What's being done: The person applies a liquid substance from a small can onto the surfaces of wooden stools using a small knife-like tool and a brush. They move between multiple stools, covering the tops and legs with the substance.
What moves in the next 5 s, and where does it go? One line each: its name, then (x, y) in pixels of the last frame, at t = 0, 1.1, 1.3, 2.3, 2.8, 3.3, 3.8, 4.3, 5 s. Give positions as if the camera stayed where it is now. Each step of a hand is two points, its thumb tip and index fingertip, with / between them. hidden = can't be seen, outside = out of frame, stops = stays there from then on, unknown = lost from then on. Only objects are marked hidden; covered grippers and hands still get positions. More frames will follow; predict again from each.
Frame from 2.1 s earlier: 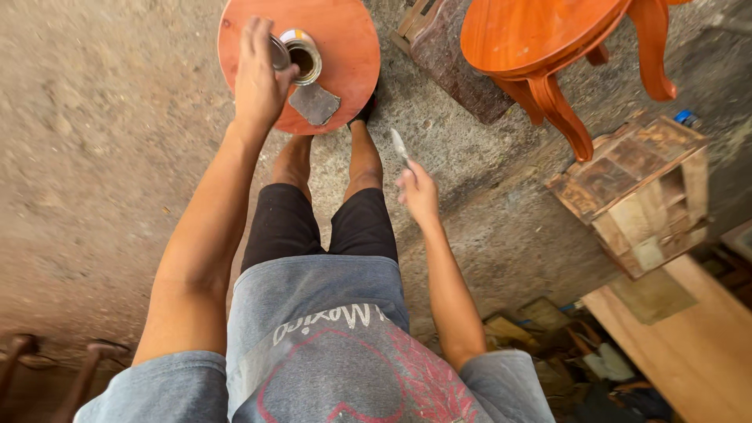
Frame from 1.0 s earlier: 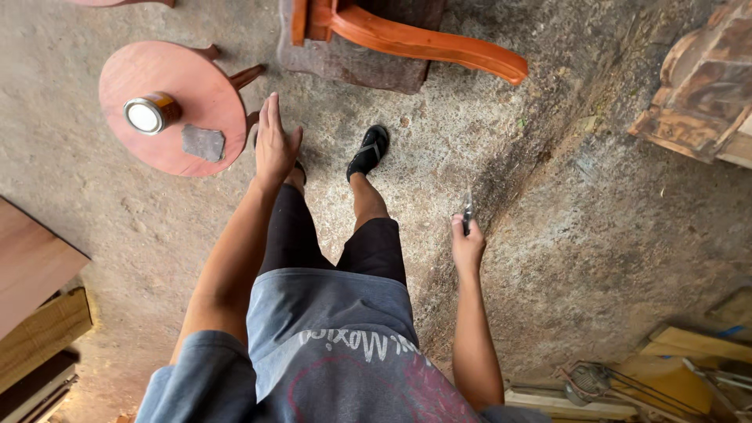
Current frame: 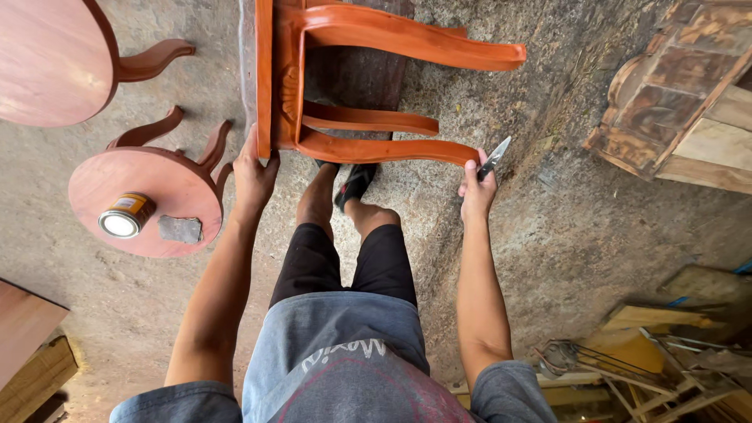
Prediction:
small knife with black handle: (492, 160) (552, 123) (526, 114) (499, 183) (497, 211) (494, 203) (334, 235) (456, 218) (472, 159)
glossy orange round wooden stool: (335, 80) (331, 111) (326, 115) (335, 102) (338, 128) (338, 128) (338, 128) (338, 128) (337, 98)
left hand: (274, 152)/(260, 120) (255, 133)/(244, 133) (259, 134)/(250, 137) (277, 131)/(247, 101) (278, 292)/(259, 284) (321, 288)/(306, 269) outside/(274, 422) (268, 344)/(251, 333) (290, 178)/(250, 150)
right hand: (471, 163)/(479, 150) (522, 124)/(519, 128) (503, 118)/(502, 125) (485, 184)/(488, 188) (484, 214)/(490, 225) (486, 203)/(488, 188) (331, 239)/(314, 218) (439, 222)/(431, 208) (455, 175)/(446, 164)

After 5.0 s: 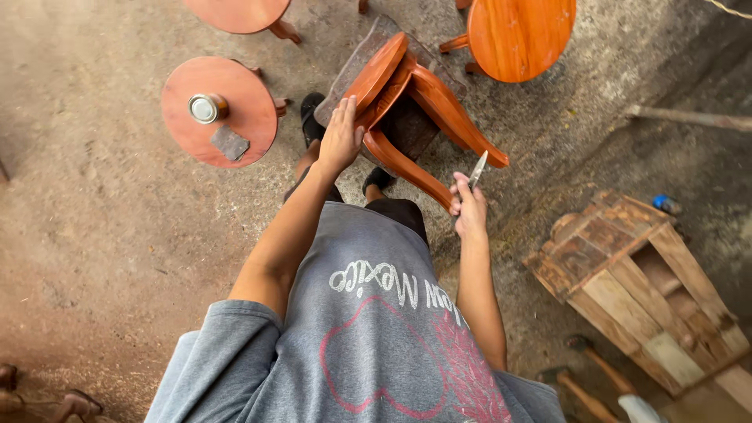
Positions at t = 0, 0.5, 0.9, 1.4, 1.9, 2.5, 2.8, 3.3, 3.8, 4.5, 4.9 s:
small knife with black handle: (475, 176) (413, 90) (413, 95) (344, 98) (235, 107) (211, 108) (202, 111) (294, 119) (399, 87) (398, 75) (398, 74)
small tin can with yellow label: (208, 108) (208, 108) (208, 108) (208, 108) (208, 108) (208, 108) (208, 108) (208, 108) (228, 106) (294, 98) (351, 101)
round metal can lid: (202, 108) (202, 108) (202, 108) (207, 108) (205, 118) (175, 181) (167, 172) (215, 94) (221, 108) (286, 103) (346, 107)
glossy orange round wooden stool: (405, 108) (391, 103) (385, 95) (391, 101) stops
left hand: (361, 131)/(351, 99) (289, 140)/(283, 120) (217, 103)/(185, 73) (226, 113)/(191, 94) (224, 123)/(188, 110) (192, 182)/(165, 171) (185, 175)/(156, 162) (229, 118)/(216, 86) (235, 130)/(220, 90) (296, 117)/(288, 82) (357, 126)/(355, 85)
right hand: (461, 181)/(456, 175) (388, 91)/(399, 98) (388, 103)/(409, 100) (338, 111)/(343, 97) (248, 113)/(237, 100) (220, 110)/(219, 107) (212, 113)/(204, 104) (299, 127)/(296, 111) (405, 102)/(403, 88) (406, 92)/(403, 75) (408, 91)/(403, 72)

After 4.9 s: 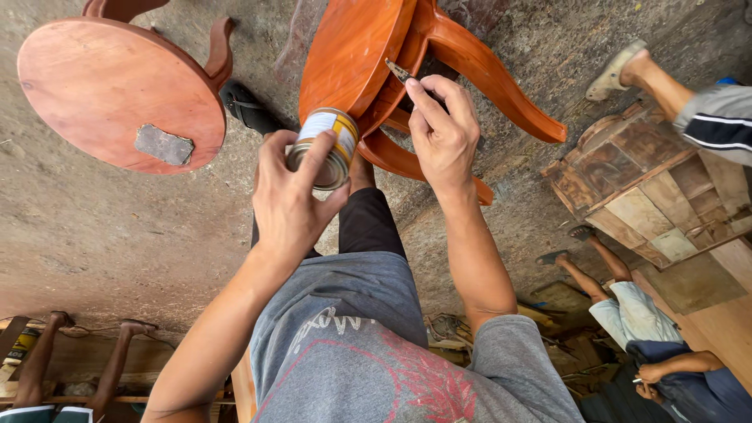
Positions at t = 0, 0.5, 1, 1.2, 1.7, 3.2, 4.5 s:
small knife with black handle: (403, 75) (402, 69) (401, 68) (404, 68) (414, 62) (407, 117) (638, 220)
small tin can with yellow label: (325, 146) (327, 146) (327, 145) (327, 146) (327, 148) (123, 125) (123, 125)
round metal can lid: (318, 166) (322, 166) (324, 166) (322, 167) (323, 168) (114, 135) (114, 135)
glossy orange round wooden stool: (394, 73) (394, 73) (394, 73) (394, 73) (394, 73) (369, 61) (429, 134)
left hand: (343, 186)/(328, 133) (344, 190)/(337, 141) (343, 191)/(340, 142) (345, 191)/(341, 142) (345, 191)/(340, 140) (250, 75)/(232, 57) (317, 198)/(306, 167)
right hand: (422, 103)/(413, 77) (420, 96)/(411, 71) (423, 97)/(411, 73) (426, 98)/(415, 74) (434, 89)/(426, 67) (365, 118)/(389, 103) (622, 222)/(626, 207)

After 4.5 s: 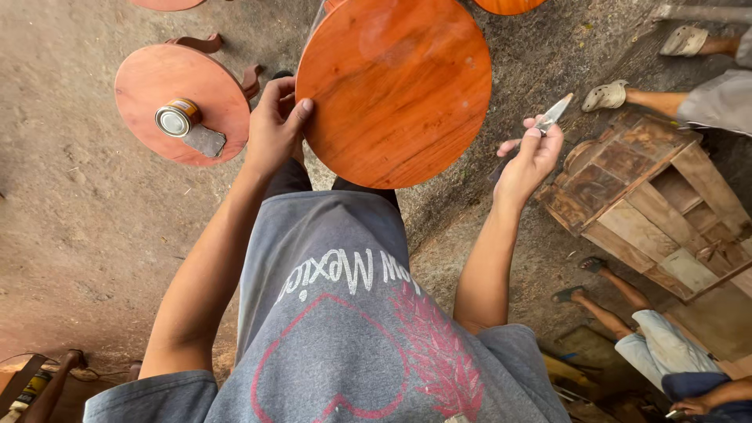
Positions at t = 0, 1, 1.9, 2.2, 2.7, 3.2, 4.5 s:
small knife with black handle: (543, 125) (347, 83) (342, 83) (340, 84) (345, 74) (340, 94) (518, 166)
left hand: (309, 103)/(302, 85) (308, 110)/(297, 95) (309, 111)/(298, 97) (308, 111)/(298, 95) (308, 111)/(299, 95) (307, 111)/(299, 94) (144, 195)/(118, 188)
right hand: (532, 127)/(534, 118) (365, 111)/(357, 87) (359, 117)/(346, 88) (357, 114)/(347, 86) (359, 108)/(347, 80) (365, 117)/(355, 92) (512, 174)/(518, 162)

